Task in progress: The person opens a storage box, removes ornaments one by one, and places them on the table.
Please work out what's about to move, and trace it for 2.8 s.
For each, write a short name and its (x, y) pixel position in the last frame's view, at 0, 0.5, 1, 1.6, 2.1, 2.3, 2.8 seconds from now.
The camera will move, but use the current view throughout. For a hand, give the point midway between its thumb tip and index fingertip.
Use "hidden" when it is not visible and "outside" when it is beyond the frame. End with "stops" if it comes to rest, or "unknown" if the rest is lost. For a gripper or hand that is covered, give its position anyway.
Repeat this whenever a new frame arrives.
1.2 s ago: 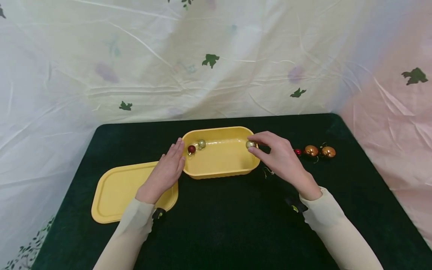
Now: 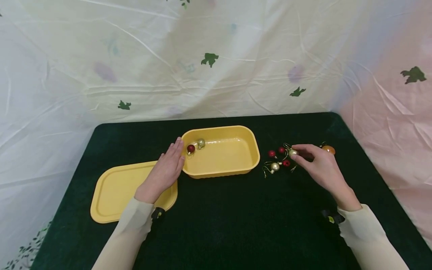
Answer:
small gold ball ornament: (293, 153) (297, 158) (297, 160) (297, 163) stops
right hand: (292, 152) (297, 156) (296, 158) (296, 159) (298, 152) (285, 146) (240, 146)

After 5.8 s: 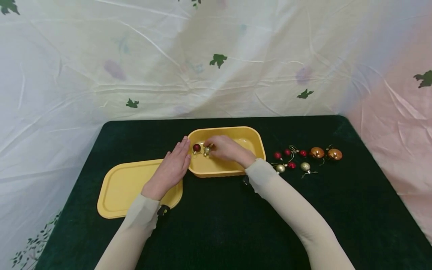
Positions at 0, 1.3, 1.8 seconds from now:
textured gold ball ornament: (207, 150) (221, 143) (235, 141)
right hand: (207, 149) (221, 143) (234, 142)

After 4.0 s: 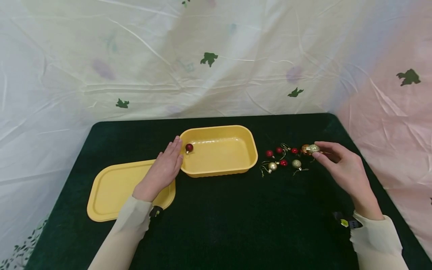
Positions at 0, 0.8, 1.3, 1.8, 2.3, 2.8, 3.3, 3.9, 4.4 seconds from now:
textured gold ball ornament: (314, 149) (317, 156) (315, 158) (313, 162) stops
right hand: (315, 148) (319, 154) (316, 157) (313, 160) (312, 162) (316, 161) (302, 149) (260, 143) (226, 144)

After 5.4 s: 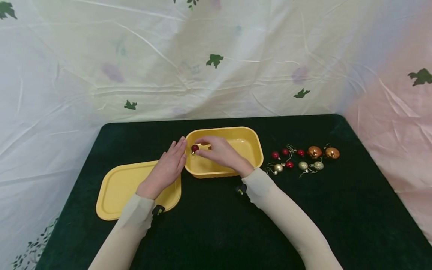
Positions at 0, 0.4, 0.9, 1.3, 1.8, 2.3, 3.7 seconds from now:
small red ball ornament: (195, 149) (195, 149) (196, 150) (196, 153) (199, 152) (207, 149) (244, 150)
right hand: (196, 148) (192, 150) (194, 151) (195, 154) (197, 153) (205, 150) (241, 152)

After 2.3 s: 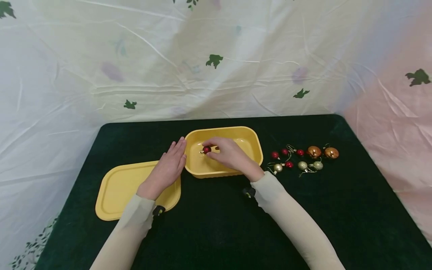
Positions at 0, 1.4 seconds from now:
small red ball ornament: (207, 149) (244, 151)
right hand: (205, 150) (241, 152)

